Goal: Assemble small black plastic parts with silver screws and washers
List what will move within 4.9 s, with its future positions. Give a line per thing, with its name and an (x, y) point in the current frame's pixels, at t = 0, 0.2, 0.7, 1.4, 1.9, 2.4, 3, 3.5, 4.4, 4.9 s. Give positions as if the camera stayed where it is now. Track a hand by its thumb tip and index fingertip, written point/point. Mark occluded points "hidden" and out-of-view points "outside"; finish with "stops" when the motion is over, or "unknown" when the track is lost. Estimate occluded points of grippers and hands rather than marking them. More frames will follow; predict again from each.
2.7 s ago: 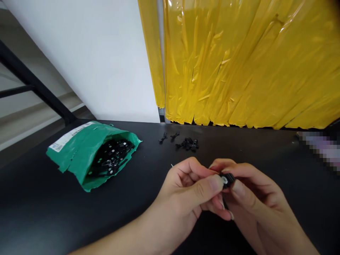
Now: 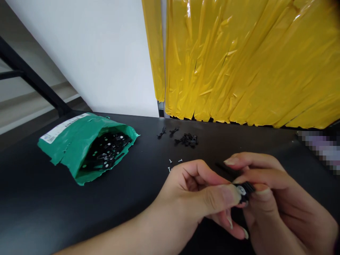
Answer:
black plastic strip assembly with screws and washers: (243, 191) (239, 186) (240, 188) (236, 182) (246, 194) (222, 167) (221, 166) (222, 170) (214, 166) (211, 162)
left hand: (240, 192)/(222, 194) (237, 187)/(221, 191) (239, 190)/(219, 191) (236, 187)/(219, 188) (241, 194)/(225, 193) (219, 168)/(210, 164) (219, 174)/(229, 162) (211, 174)/(230, 169) (213, 170)/(223, 163) (207, 165)/(216, 161)
right hand: (244, 184)/(239, 185) (244, 183)/(233, 180) (239, 182)/(237, 185) (237, 182)/(237, 182) (257, 186)/(240, 194) (223, 173)/(219, 156) (223, 169)/(221, 162) (222, 172)/(226, 168) (224, 168)/(219, 170) (216, 162)/(214, 159)

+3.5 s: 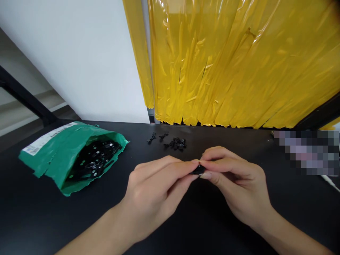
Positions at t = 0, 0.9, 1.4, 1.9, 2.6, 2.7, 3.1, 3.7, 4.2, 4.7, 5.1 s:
black plastic strip assembly with screws and washers: (198, 170) (194, 167) (191, 164) (200, 170) (191, 166) (191, 166) (203, 172) (196, 169) (196, 170) (198, 164) (192, 162)
left hand: (190, 175)/(203, 169) (193, 171)/(200, 164) (188, 167)/(194, 163) (198, 174)/(200, 175) (189, 167)/(192, 165) (189, 167)/(191, 165) (198, 176)/(203, 177) (187, 170)/(195, 174) (187, 171)/(194, 179) (184, 171)/(197, 170) (190, 168)/(196, 161)
right hand: (199, 172)/(200, 168) (202, 169)/(197, 170) (195, 164)/(194, 161) (207, 171)/(203, 173) (200, 162)/(197, 161) (198, 165)/(197, 163) (208, 176)/(203, 175) (195, 171)/(193, 165) (197, 174)/(196, 164) (198, 170)/(198, 162) (201, 166)/(196, 161)

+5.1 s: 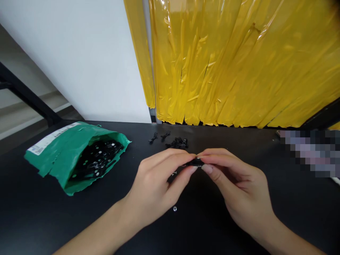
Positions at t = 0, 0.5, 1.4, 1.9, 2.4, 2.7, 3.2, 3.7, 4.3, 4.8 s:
black plastic strip assembly with screws and washers: (195, 163) (200, 171) (199, 176) (195, 177) (197, 181) (198, 181) (196, 182) (200, 186) (198, 177) (195, 180)
left hand: (192, 169)/(199, 162) (191, 175)/(194, 169) (201, 186)/(197, 171) (206, 192)/(192, 175) (192, 183)/(191, 180) (194, 184)/(187, 180) (195, 185)/(182, 183) (198, 191)/(180, 193) (194, 179)/(192, 180) (196, 182)/(188, 186)
right hand: (204, 167)/(199, 161) (208, 177)/(205, 164) (207, 180)/(204, 170) (202, 178)/(195, 171) (200, 184)/(195, 174) (204, 183)/(195, 178) (205, 186)/(193, 178) (204, 195)/(201, 184) (201, 177)/(194, 173) (197, 184)/(195, 180)

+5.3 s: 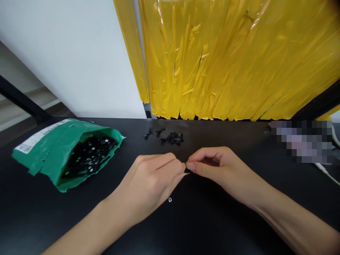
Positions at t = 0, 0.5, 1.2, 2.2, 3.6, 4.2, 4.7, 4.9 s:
black plastic strip assembly with screws and washers: (187, 169) (186, 168) (188, 169) (188, 162) (181, 154) (99, 147) (102, 150) (100, 152)
right hand: (184, 169)/(185, 170) (184, 164)/(183, 168) (195, 170)/(187, 169) (197, 170)/(190, 159) (193, 162)/(193, 143) (189, 166)/(181, 160) (185, 173)/(176, 170) (186, 171)/(177, 169)

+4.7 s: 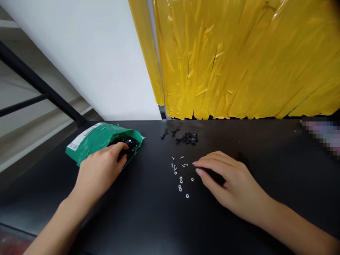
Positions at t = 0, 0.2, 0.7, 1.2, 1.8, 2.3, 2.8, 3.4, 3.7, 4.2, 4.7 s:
flat black plastic strip: hidden hidden (223, 159) (221, 162) (218, 152) (212, 139) (220, 143) (228, 136) (215, 148) (212, 149) (209, 152)
small black plastic connector: (178, 140) (178, 140) (178, 140) (178, 139) (178, 139) (173, 130) (190, 139) (198, 148) (202, 150) (203, 152) (199, 155)
left hand: (123, 153)/(125, 150) (120, 154)/(123, 150) (131, 153)/(133, 152) (186, 127)/(186, 125) (176, 139)/(176, 141) (169, 135)/(175, 126) (193, 140)/(187, 139) (203, 153)/(202, 143) (207, 163)/(204, 146) (210, 166)/(207, 146) (205, 148)/(204, 147)
right hand: (201, 171)/(192, 168) (202, 169)/(193, 167) (230, 149)/(230, 151) (226, 158)/(226, 164) (221, 151)/(210, 152) (223, 145)/(210, 139) (219, 138)/(213, 136) (225, 135)/(224, 133) (213, 151)/(211, 147) (210, 156)/(206, 145) (209, 153)/(206, 142)

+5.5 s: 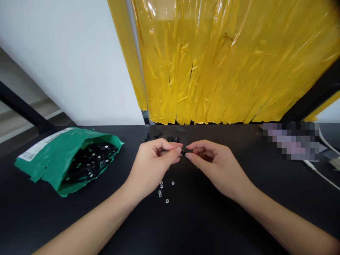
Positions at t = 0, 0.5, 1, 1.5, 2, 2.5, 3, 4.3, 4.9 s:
flat black plastic strip: (186, 151) (188, 150) (187, 154) (188, 152) (192, 144) (188, 152) stops
left hand: (186, 149)/(180, 154) (183, 149)/(175, 160) (184, 152)/(178, 153) (183, 154)/(184, 151) (178, 149)/(178, 147) (187, 157)/(186, 153) (184, 155)/(179, 154) (183, 155)/(185, 153) (184, 155)/(184, 144)
right hand: (186, 155)/(185, 150) (187, 155)/(187, 152) (187, 155)/(187, 165) (188, 155)/(186, 152) (192, 147)/(189, 147) (188, 154)/(183, 152) (189, 155)/(183, 153) (187, 156)/(184, 160) (189, 154)/(188, 163)

